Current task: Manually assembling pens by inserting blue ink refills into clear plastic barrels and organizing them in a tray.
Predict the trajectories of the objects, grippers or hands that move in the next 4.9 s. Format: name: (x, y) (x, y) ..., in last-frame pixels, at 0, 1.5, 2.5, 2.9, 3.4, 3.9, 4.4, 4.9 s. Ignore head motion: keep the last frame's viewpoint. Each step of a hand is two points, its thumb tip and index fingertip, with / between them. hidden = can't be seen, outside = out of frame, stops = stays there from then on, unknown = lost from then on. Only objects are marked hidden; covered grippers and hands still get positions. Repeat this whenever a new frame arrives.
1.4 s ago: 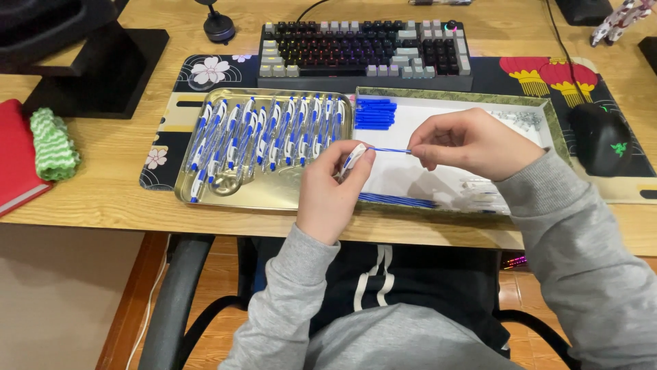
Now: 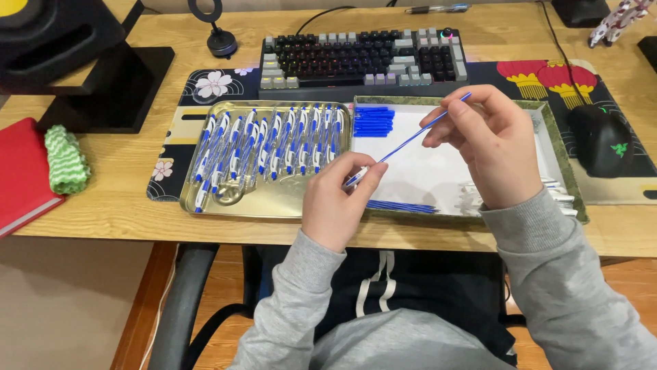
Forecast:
clear pen barrel with white clip: (357, 177) (340, 172) (343, 174) (345, 174) (346, 176) (355, 184) stops
blue pen plunger: hidden hidden (368, 136) (363, 137) (365, 143) (396, 152) (417, 153) (405, 159)
left hand: (386, 167)/(378, 169) (362, 158)/(346, 162) (366, 162)/(348, 165) (367, 164)/(350, 167) (370, 166)/(353, 169) (382, 178)/(376, 176) (375, 168)/(383, 164) (382, 170)/(387, 166)
right hand: (455, 102)/(443, 99) (378, 176)/(368, 147) (376, 167)/(372, 142) (375, 172)/(365, 142) (375, 160)/(366, 147) (403, 158)/(386, 143) (401, 156)/(385, 146) (392, 175)/(385, 161)

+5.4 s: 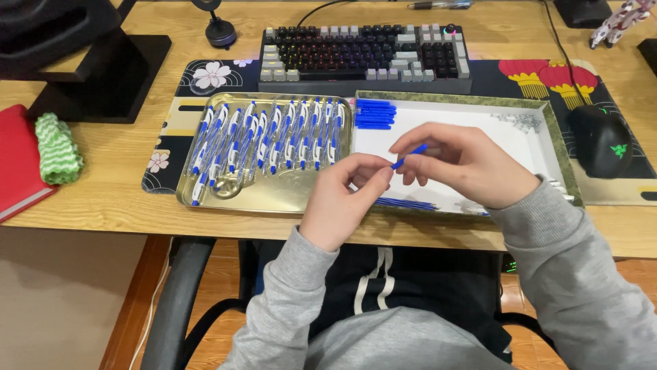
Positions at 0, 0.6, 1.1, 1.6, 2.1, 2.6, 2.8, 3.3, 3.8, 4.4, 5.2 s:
clear pen barrel with white clip: (359, 182) (358, 181) (356, 185) (355, 186) (354, 186) (354, 186) (355, 186) (356, 188) (367, 163) (359, 153) (351, 159)
blue pen plunger: (411, 156) (396, 157) (389, 161) (388, 162) (388, 162) (387, 163) (385, 161) (380, 156) (374, 152) (362, 138) hidden
left hand: (390, 170)/(392, 163) (392, 168)/(390, 160) (392, 168)/(391, 160) (393, 169)/(390, 159) (393, 170)/(389, 160) (392, 170)/(389, 160) (393, 170)/(389, 160) (394, 171)/(390, 162) (369, 156)/(378, 146) (366, 156)/(364, 131) (354, 155)/(362, 138)
right hand: (411, 162)/(395, 155) (401, 158)/(405, 145) (393, 168)/(393, 161) (393, 168)/(391, 163) (394, 168)/(389, 163) (394, 168)/(389, 163) (394, 168)/(390, 163) (396, 172)/(392, 167) (407, 160)/(391, 149) (406, 167)/(392, 161) (404, 168)/(391, 162)

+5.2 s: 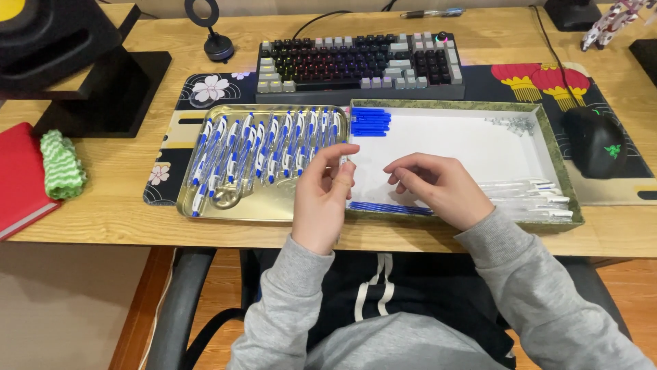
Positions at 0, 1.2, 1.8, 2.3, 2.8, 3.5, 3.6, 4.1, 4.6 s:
clear pen barrel with white clip: (344, 168) (335, 147) (341, 119) (340, 116) (337, 122) (330, 135) stops
clear pen barrel with white clip: hidden hidden hidden hidden hidden (493, 185) (486, 180) (425, 127) (374, 121)
left hand: (348, 163)/(355, 147) (332, 144)/(330, 135) (332, 130)/(339, 123) (337, 134)/(341, 130) (364, 133)/(363, 121) (375, 147)/(377, 139) (377, 149)/(379, 142) (403, 160)/(403, 135) (363, 162)/(359, 145)
right hand: (398, 175)/(385, 169) (399, 175)/(385, 173) (399, 177)/(386, 173) (398, 177)/(386, 173) (453, 192)/(457, 191) (479, 183)/(480, 182) (478, 180)/(477, 181) (438, 113)/(444, 99) (439, 152)/(460, 132)

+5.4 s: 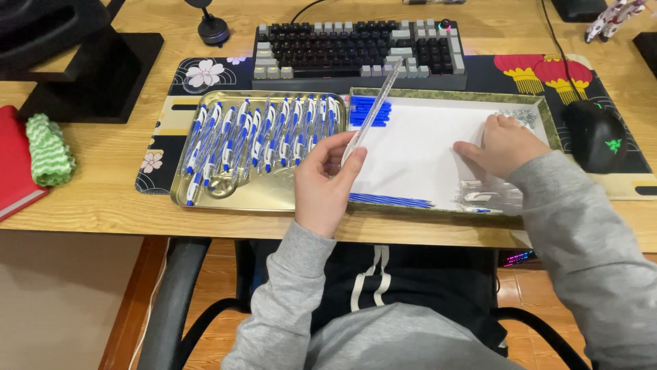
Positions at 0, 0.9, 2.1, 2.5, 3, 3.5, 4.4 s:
clear pen barrel with white clip: (374, 111) (374, 110) (379, 177) (371, 173) (362, 166) stops
small metal spring: hidden (507, 144) (407, 156) (392, 154) hidden hidden hidden
thin blue ink refill: hidden hidden hidden hidden hidden (397, 201) (408, 131)
left hand: (361, 152)/(357, 136) (362, 151)/(352, 131) (395, 175)/(399, 157) (389, 170)/(391, 153) (381, 164)/(382, 147) (382, 166)/(384, 148) (380, 171)/(381, 153)
right hand: (455, 143)/(491, 123) (504, 146)/(498, 143) (413, 145)/(414, 132) (393, 161)/(394, 145) (391, 191)/(392, 187) (393, 196)/(395, 197) (405, 142)/(411, 78)

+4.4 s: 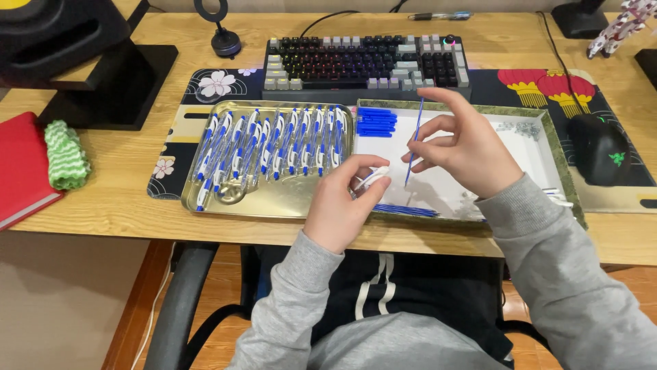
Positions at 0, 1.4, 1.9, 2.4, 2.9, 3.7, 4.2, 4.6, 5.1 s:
clear pen barrel with white clip: (370, 180) (360, 178) (359, 181) (352, 177) (352, 179) (355, 182) (359, 183) (358, 181) (353, 178)
blue pen plunger: hidden hidden hidden hidden (373, 137) (383, 144) (401, 153) (394, 147) (390, 148)
left hand: (386, 180)/(387, 163) (377, 173)/(378, 166) (374, 176)/(380, 169) (373, 169)/(368, 164) (374, 172)/(369, 167) (379, 174)/(374, 171) (382, 178)/(377, 172) (381, 177)/(374, 171) (375, 170)/(372, 165)
right hand: (410, 152)/(417, 91) (430, 123)/(456, 102) (416, 131)/(440, 107) (387, 151)/(387, 128) (371, 172)/(374, 142) (390, 150)/(387, 142) (409, 161)/(398, 145) (397, 154)/(387, 139) (392, 153)/(377, 141)

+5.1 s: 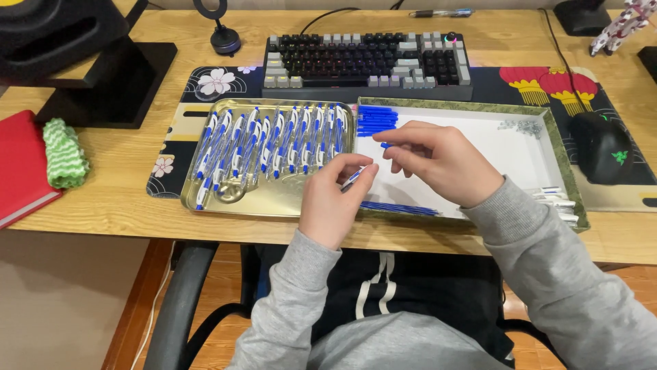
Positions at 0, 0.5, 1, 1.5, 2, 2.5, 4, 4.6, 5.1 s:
clear pen barrel with white clip: (354, 177) (354, 177) (360, 177) (362, 179) (356, 182) (361, 182) (370, 171) (361, 164) (353, 159)
blue pen plunger: (391, 146) (393, 154) (402, 155) (403, 155) (393, 156) (392, 164) (380, 158) (369, 149) (360, 142)
left hand: (376, 168)/(373, 163) (376, 167)/(372, 161) (380, 170)/(375, 162) (383, 172)/(378, 165) (379, 168)/(380, 161) (383, 173)/(384, 165) (372, 163)/(374, 140) (358, 152)/(375, 144) (357, 151)/(341, 128)
right hand: (394, 151)/(378, 139) (387, 155)/(377, 151) (394, 162)/(385, 152) (393, 162)/(385, 157) (410, 148)/(397, 139) (402, 166)/(395, 158) (411, 179)/(396, 155) (411, 179)/(394, 171) (412, 178)/(395, 171)

